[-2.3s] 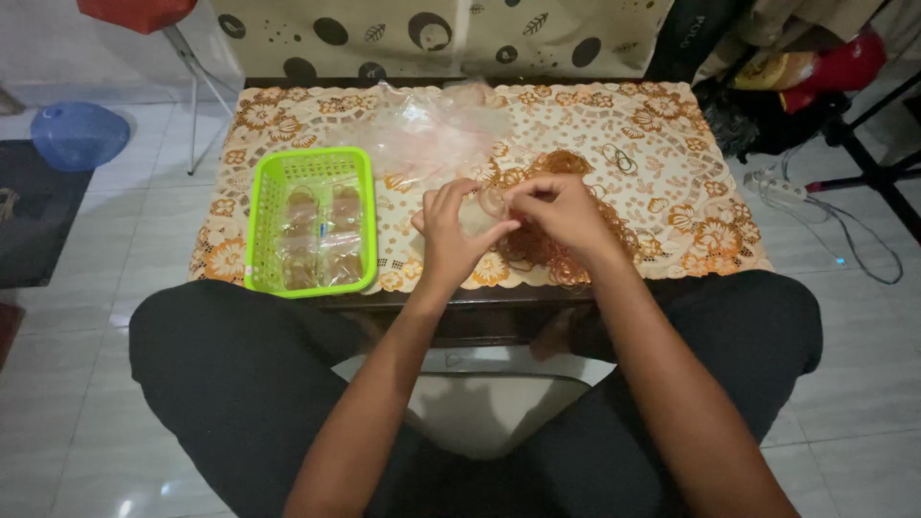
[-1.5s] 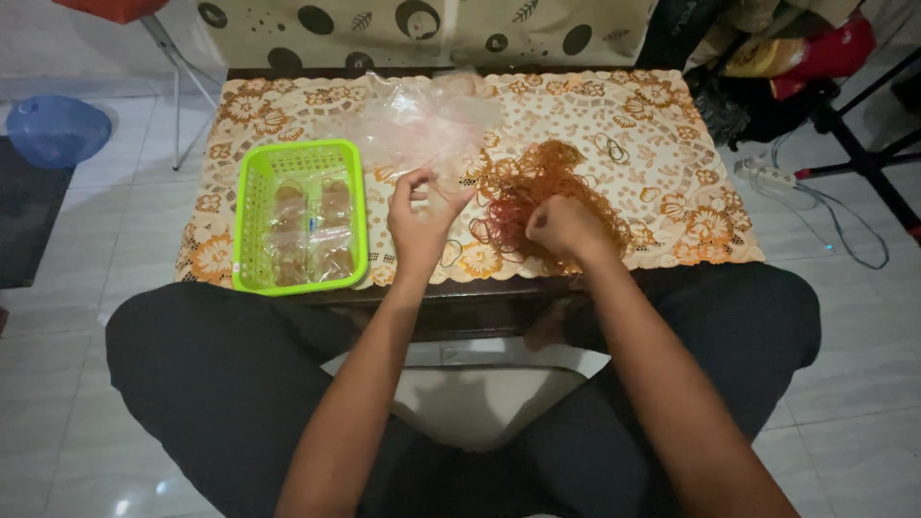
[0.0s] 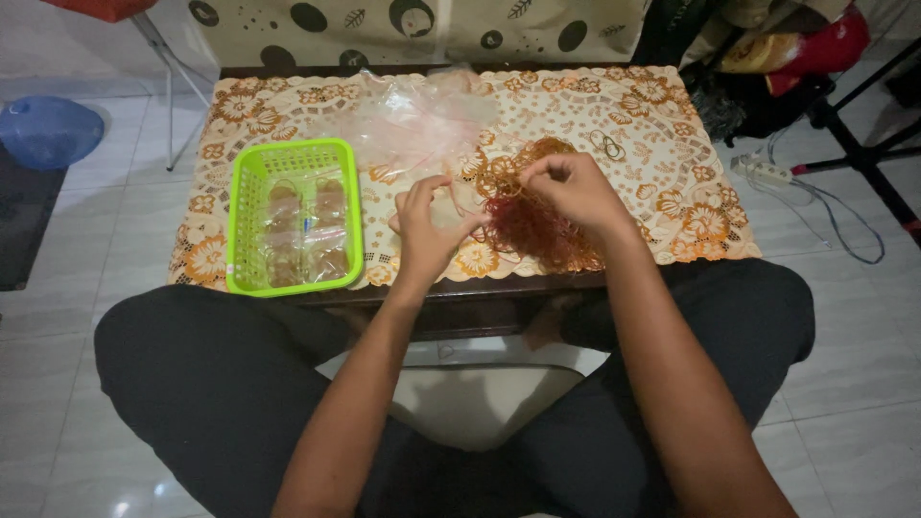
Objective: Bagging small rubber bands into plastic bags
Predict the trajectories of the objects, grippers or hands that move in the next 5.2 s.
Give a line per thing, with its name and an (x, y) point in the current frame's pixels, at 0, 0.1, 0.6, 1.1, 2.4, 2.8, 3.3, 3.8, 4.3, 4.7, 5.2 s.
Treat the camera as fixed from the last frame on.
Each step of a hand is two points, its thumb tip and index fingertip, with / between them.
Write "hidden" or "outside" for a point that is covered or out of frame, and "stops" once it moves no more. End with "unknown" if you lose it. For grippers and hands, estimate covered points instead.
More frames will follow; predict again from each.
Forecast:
small clear zip bag: (453, 210) (457, 211) (465, 209) (463, 207) (442, 204) (448, 207) (461, 215) (472, 229) (451, 227) (442, 227) (438, 227)
orange rubber band: (511, 183) (507, 185) (486, 196) (482, 196) hidden hidden hidden hidden hidden hidden hidden
orange rubber band: hidden hidden hidden hidden hidden (517, 196) (500, 202) (490, 219) hidden hidden hidden
left hand: (494, 225)/(453, 183) (498, 226)/(457, 184) (507, 224)/(470, 180) (504, 221)/(466, 179) (484, 208)/(442, 178) (494, 222)/(453, 180) (502, 235)/(467, 190) (510, 249)/(476, 200) (491, 239)/(450, 202) (484, 242)/(443, 203) (480, 237)/(441, 199)
right hand: (528, 182)/(518, 180) (523, 179)/(513, 179) (499, 187)/(491, 187) (489, 190)/(484, 189) (533, 215)/(529, 220) (530, 195)/(528, 193) (512, 194)/(506, 192) (504, 222)/(500, 220) (538, 222)/(537, 221) stops

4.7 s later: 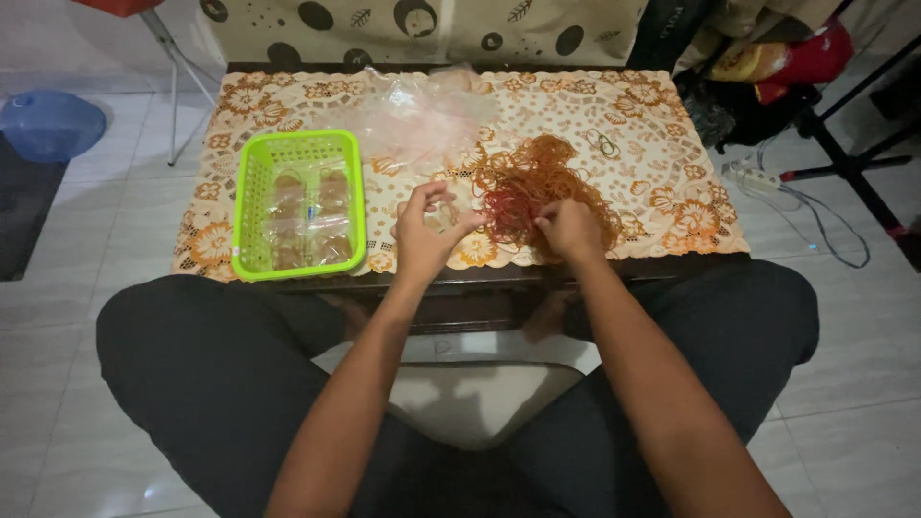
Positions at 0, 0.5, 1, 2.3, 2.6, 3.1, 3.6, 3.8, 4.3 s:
small clear zip bag: (445, 210) (442, 210) (432, 211) (465, 207) (467, 210) (469, 209) (457, 209) (456, 210) (449, 209)
left hand: (485, 224)/(446, 187) (481, 220)/(444, 184) (474, 221)/(434, 184) (498, 230)/(464, 186) (502, 229)/(468, 185) (499, 226)/(469, 186) (494, 218)/(459, 180) (495, 220)/(458, 183) (486, 220)/(451, 186)
right hand: (540, 222)/(540, 218) (536, 216)/(538, 213) (559, 194)/(555, 192) (506, 183)/(502, 186) (489, 193)/(491, 196) (488, 197)/(488, 198) (539, 174)/(543, 179) (553, 194)/(552, 194) (507, 207)/(513, 208)

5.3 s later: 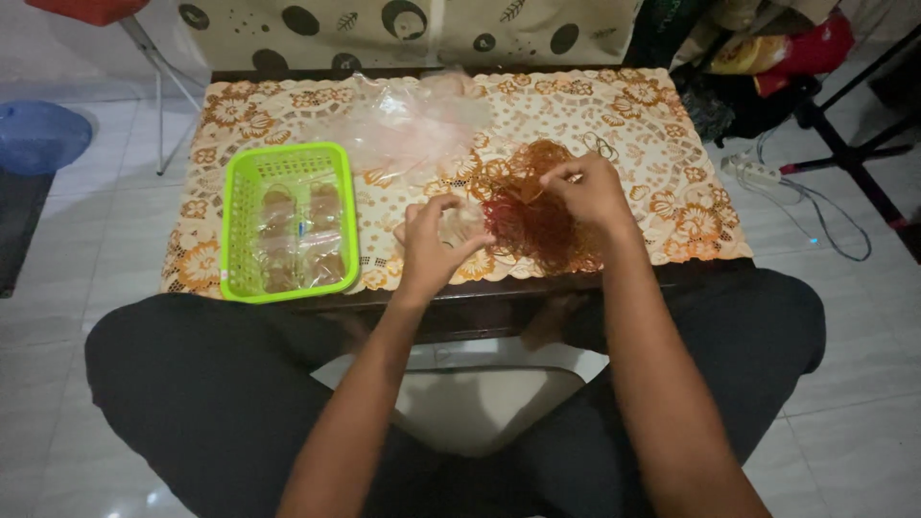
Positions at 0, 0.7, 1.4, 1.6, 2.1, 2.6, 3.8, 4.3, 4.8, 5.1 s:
small clear zip bag: (459, 224) (472, 228) (451, 229) (449, 228) (445, 229) (426, 233) (426, 237) (429, 234) (407, 230) (402, 230)
orange rubber band: (534, 191) (483, 219) hidden hidden hidden hidden hidden hidden hidden hidden
left hand: (495, 247)/(461, 204) (507, 248)/(474, 204) (490, 241)/(452, 203) (487, 242)/(450, 205) (482, 245)/(446, 207) (463, 244)/(427, 210) (463, 252)/(425, 213) (465, 241)/(424, 208) (446, 230)/(404, 204) (441, 228)/(400, 204)
right hand: (546, 183)/(542, 178) (494, 213)/(496, 206) (519, 199)/(526, 193) (514, 198)/(523, 192) (537, 184)/(533, 181) (522, 196)/(521, 191) (457, 203)/(451, 196) (453, 206)/(448, 198) (471, 225)/(464, 222) (469, 256)/(469, 249)

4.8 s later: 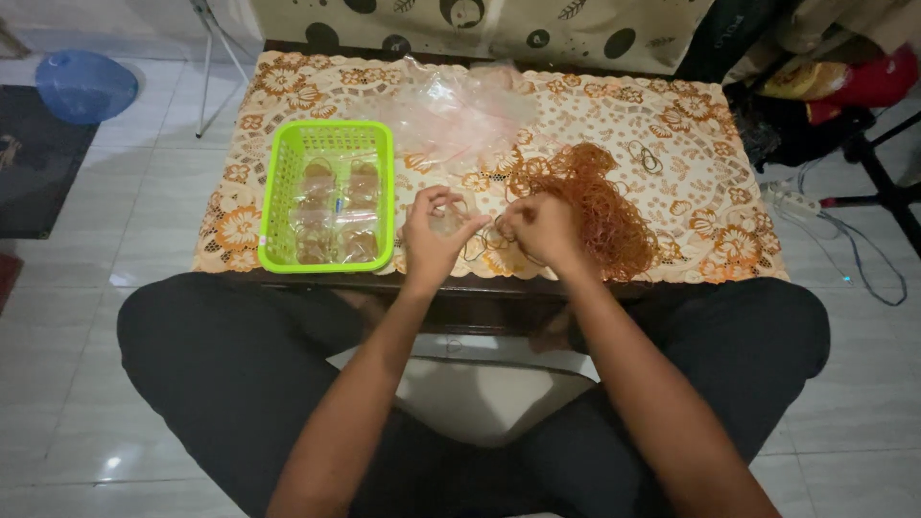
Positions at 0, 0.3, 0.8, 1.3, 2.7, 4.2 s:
small clear zip bag: (450, 216) (446, 215) (451, 218) (470, 223) (446, 217) (472, 222)
left hand: (490, 221)/(450, 190) (486, 218)/(446, 190) (490, 230)/(454, 197) (504, 239)/(468, 200) (487, 222)/(446, 194) (486, 236)/(468, 200)
right hand: (512, 219)/(505, 216) (502, 251)/(503, 243) (518, 207)/(510, 199) (500, 215)/(492, 206) (500, 249)/(502, 243) (490, 211)/(482, 193)

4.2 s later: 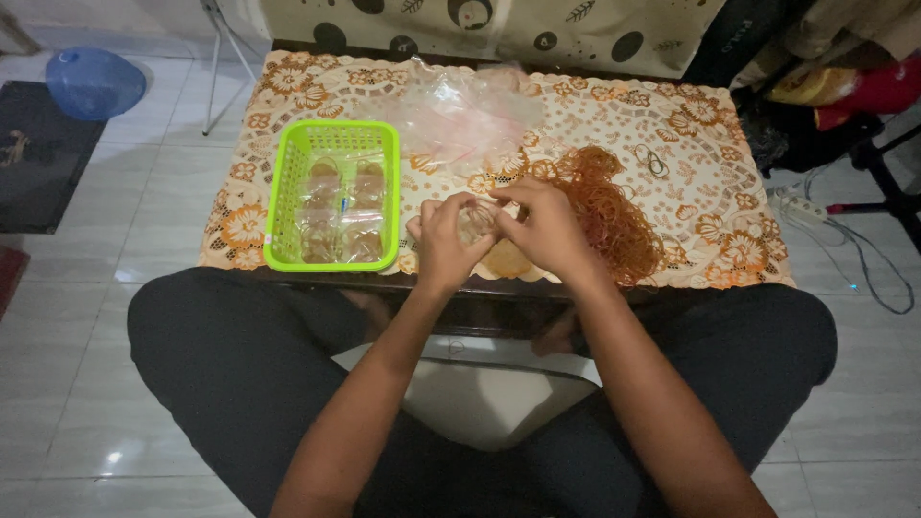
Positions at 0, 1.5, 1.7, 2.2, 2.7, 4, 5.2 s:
small clear zip bag: (478, 223) (514, 217) (517, 218) (517, 221) (519, 219) (506, 197) (495, 228)
left hand: (492, 238)/(474, 202) (510, 215)/(502, 190) (517, 205)/(515, 185) (517, 199)/(521, 193) (523, 195)/(522, 184) (496, 164)/(496, 157) (494, 207)/(492, 200)
right hand: (496, 212)/(489, 195) (538, 189)/(526, 174) (540, 195)/(526, 181) (536, 201)/(526, 188) (542, 197)/(529, 186) (535, 171)/(533, 168) (502, 220)/(496, 209)

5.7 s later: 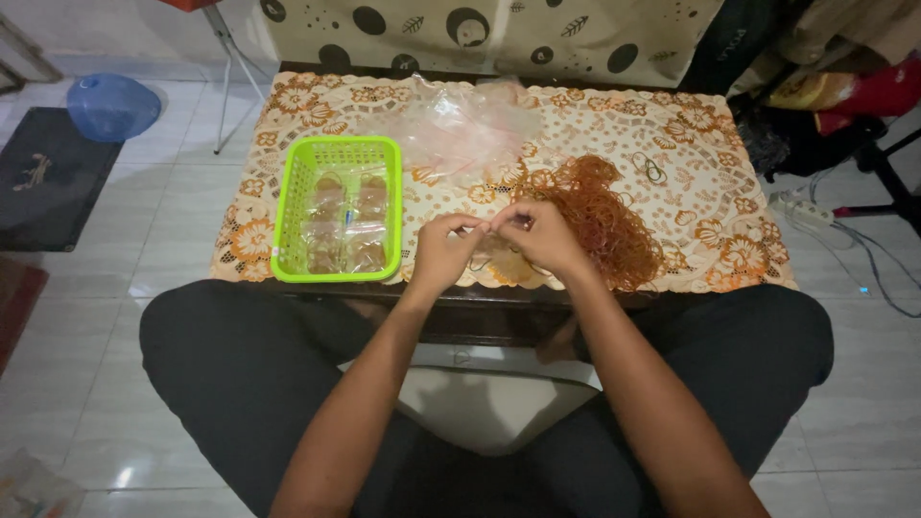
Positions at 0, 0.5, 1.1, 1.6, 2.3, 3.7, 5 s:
small clear zip bag: (491, 245) (483, 236) (484, 233) (485, 235) (471, 240) (476, 244) (468, 210)
left hand: (488, 229)/(486, 221) (470, 220)/(473, 218) (470, 219)/(470, 212) (478, 218)/(474, 205) (496, 235)/(496, 237) (467, 212)/(486, 223) (460, 206)/(477, 216)

